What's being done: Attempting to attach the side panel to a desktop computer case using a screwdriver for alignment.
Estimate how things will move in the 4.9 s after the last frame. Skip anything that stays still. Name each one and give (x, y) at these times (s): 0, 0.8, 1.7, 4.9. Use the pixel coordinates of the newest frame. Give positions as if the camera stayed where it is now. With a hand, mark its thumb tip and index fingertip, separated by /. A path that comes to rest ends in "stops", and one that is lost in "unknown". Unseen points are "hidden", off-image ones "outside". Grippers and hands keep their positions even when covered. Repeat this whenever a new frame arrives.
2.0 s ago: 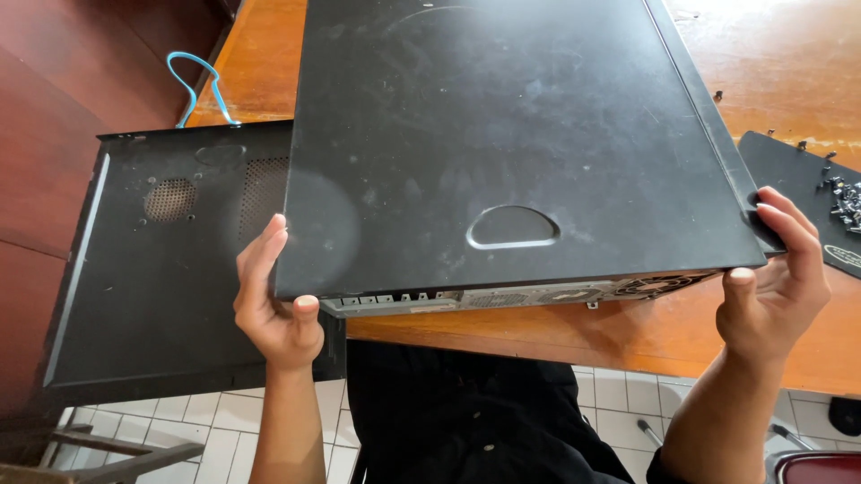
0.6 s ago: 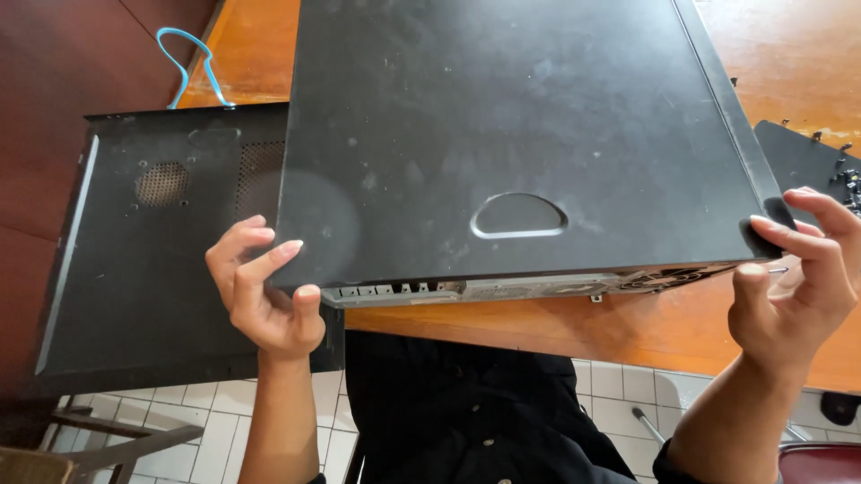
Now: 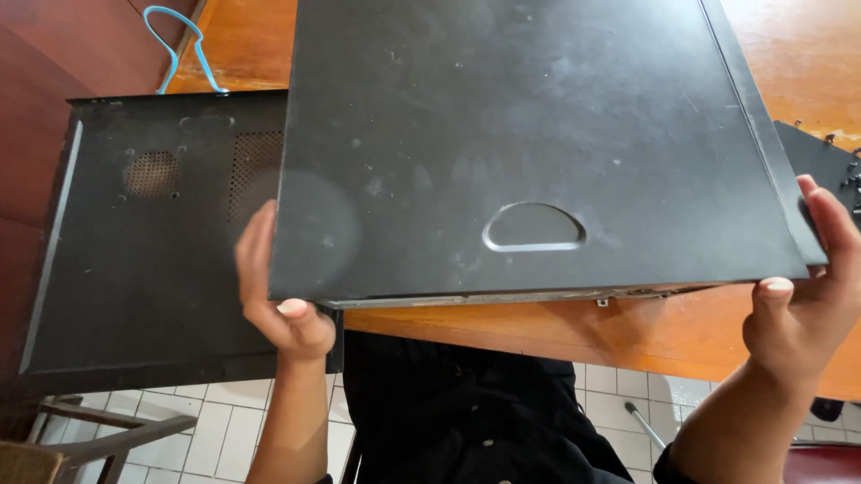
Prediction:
black side panel with recessed handle: (525, 134) (531, 128) (525, 110) hidden
left hand: (288, 305)/(276, 219) (292, 292)/(281, 225) (278, 285)/(291, 227) unknown
right hand: (773, 283)/(814, 200) (777, 267)/(817, 209) (821, 261)/(832, 202) outside

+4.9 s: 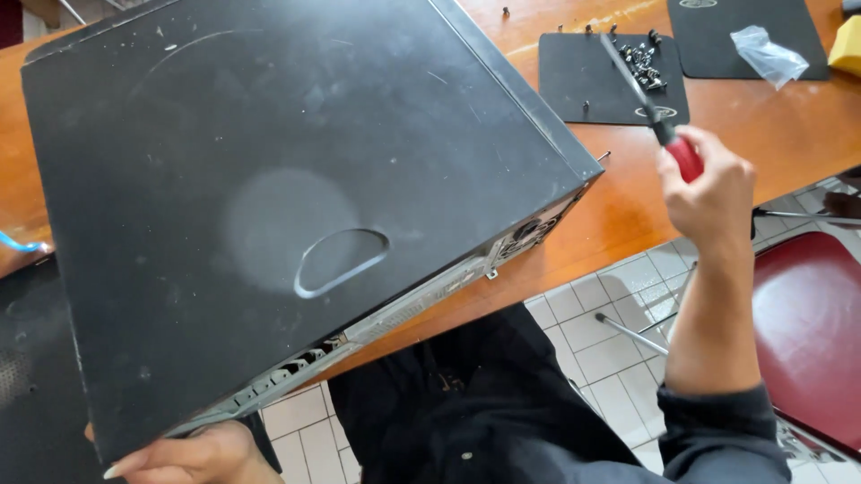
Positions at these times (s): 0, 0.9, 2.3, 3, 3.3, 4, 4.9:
red-handled screwdriver: (665, 132) (680, 187) (747, 300) (721, 159) (691, 96) (628, 83) (692, 124)
right hand: (663, 157)/(673, 135) (686, 214)/(698, 192) (767, 332)/(740, 316) (727, 186)/(741, 173) (695, 121)/(706, 114) (632, 101)/(643, 92) (698, 143)/(720, 133)

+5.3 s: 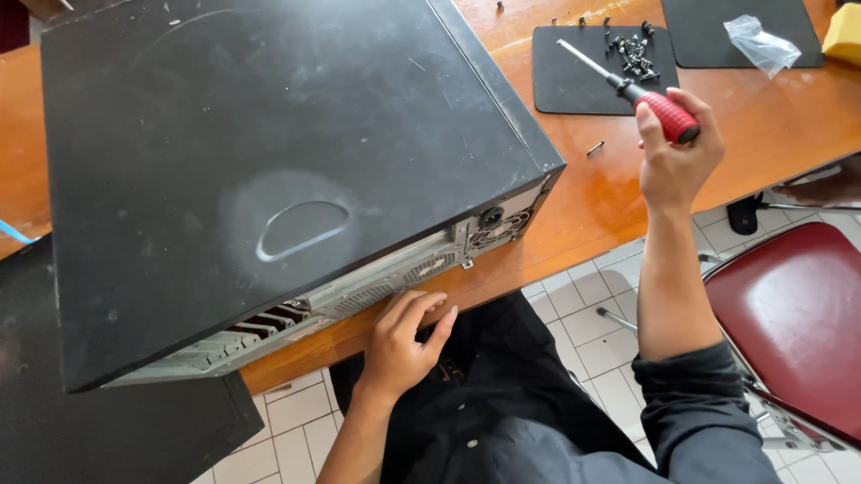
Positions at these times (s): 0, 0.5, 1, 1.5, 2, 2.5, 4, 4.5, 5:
red-handled screwdriver: (632, 93) (647, 113) (638, 66) (661, 64) (663, 100) (636, 55) (578, 43) (591, 64) (625, 113)
small dark screw: (499, 5) (499, 5) (499, 5) (499, 5) (499, 5) (499, 5) (499, 5) (511, 35) (528, 46)
right hand: (644, 107)/(663, 96) (652, 125)/(665, 121) (645, 78)/(659, 76) (667, 72)/(684, 69) (674, 107)/(688, 102) (647, 62)/(657, 59) (586, 48)/(599, 45) (600, 73)/(613, 68) (639, 129)/(650, 120)

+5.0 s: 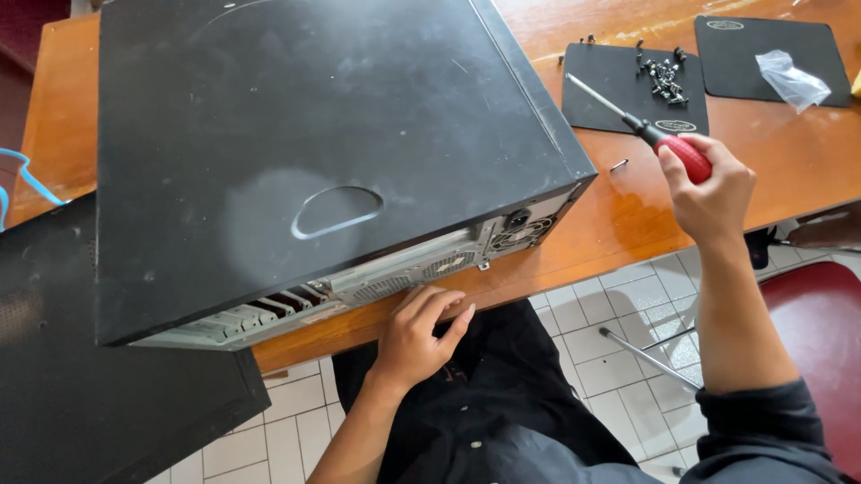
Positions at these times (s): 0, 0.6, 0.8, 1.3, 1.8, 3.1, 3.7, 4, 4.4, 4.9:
red-handled screwdriver: (651, 133) (636, 113) (643, 118) (688, 161) (460, 381) (409, 371) (436, 355) (442, 371) (443, 372) (471, 356)
small dark screw: (561, 59) (561, 58) (560, 63) (555, 76) (555, 76) hidden hidden hidden hidden hidden
left hand: (471, 310)/(463, 298) (469, 311)/(460, 301) (469, 311)/(461, 301) (491, 331)/(489, 318) (456, 356)/(489, 399) (440, 356)/(441, 354) (485, 325)/(492, 317) (476, 322)/(487, 320) (472, 332)/(479, 314) (410, 361)/(415, 343)
right hand: (664, 149)/(675, 142) (647, 126)/(659, 120) (656, 131)/(667, 126) (720, 179)/(723, 172) (588, 342)/(566, 324) (648, 36)/(646, 22) (486, 322)/(489, 315) (482, 323)/(478, 318) (469, 384)/(471, 341) (494, 374)/(490, 341)

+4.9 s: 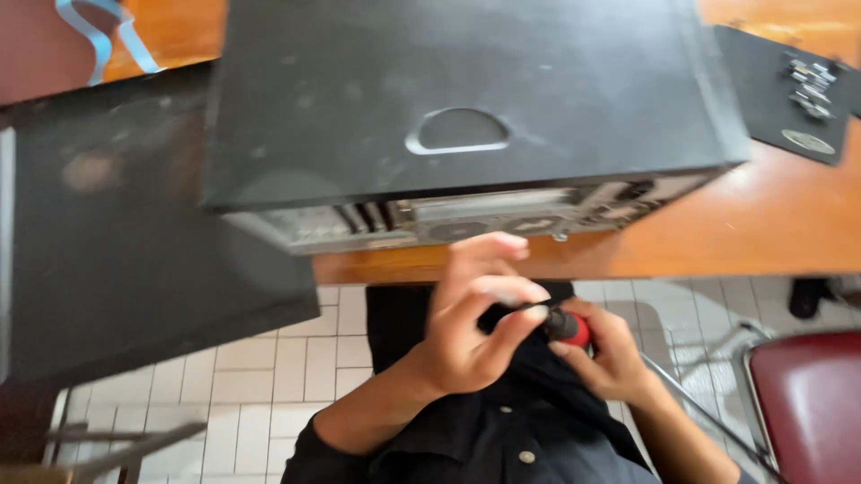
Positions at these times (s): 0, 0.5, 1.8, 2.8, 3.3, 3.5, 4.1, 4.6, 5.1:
red-handled screwdriver: (556, 323) (637, 319) (638, 293) (680, 303) (774, 325) (768, 334) (628, 297) (514, 309) (706, 278)
left hand: (530, 309)/(533, 293) (466, 247)/(476, 241) (471, 246)/(485, 245) (560, 287)/(566, 278) (702, 209)/(713, 211) (729, 240)/(726, 213) (358, 297)/(372, 220) (295, 291)/(355, 204) (419, 239)/(376, 197)
right hand: (556, 347)/(556, 314) (624, 340)/(631, 319) (627, 317)/(623, 303) (653, 298)/(650, 302) (739, 321)/(738, 324) (732, 320)/(743, 321) (618, 301)/(605, 299) (510, 317)/(501, 313) (666, 258)/(695, 263)

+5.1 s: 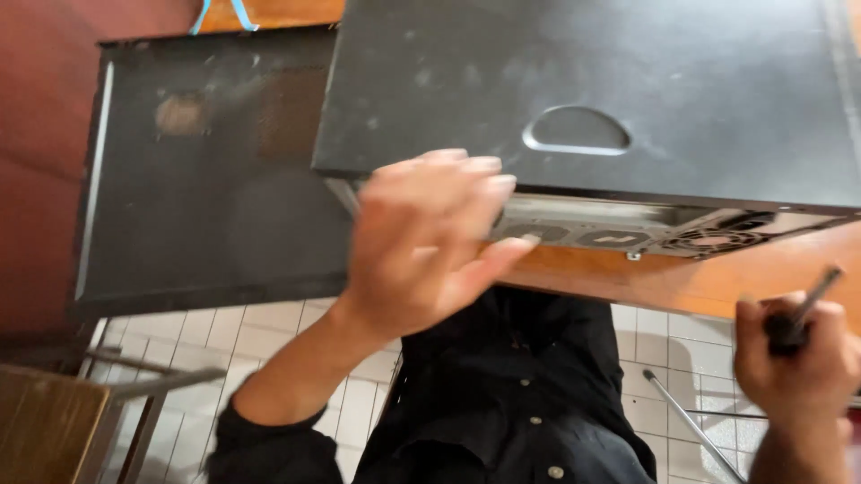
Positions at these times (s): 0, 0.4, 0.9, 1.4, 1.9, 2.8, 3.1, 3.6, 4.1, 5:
black side panel with recessed handle: (585, 54) (587, 55) (595, 49) (598, 49) (622, 44) (630, 40) (627, 42) (599, 42) (580, 44) (616, 35)
red-handled screwdriver: (788, 331) (801, 351) (762, 355) (736, 349) (672, 336) (687, 331) (807, 362) (632, 237) (607, 218) (753, 356)
left hand: (529, 238)/(500, 188) (629, 184)/(615, 143) (634, 188)/(609, 156) (634, 216)/(606, 149) (655, 207)/(625, 155) (652, 201)/(621, 154) (606, 227)/(597, 157) (452, 193)/(429, 111) (460, 184)/(437, 110) (510, 197)/(485, 152)
right hand: (746, 302)/(777, 313) (762, 326)/(785, 343) (733, 338)/(745, 349) (706, 335)/(716, 345) (654, 337)/(651, 333) (672, 329)/(663, 332) (768, 316)/(769, 333) (620, 205)/(595, 146) (605, 173)/(602, 141) (704, 322)/(709, 304)

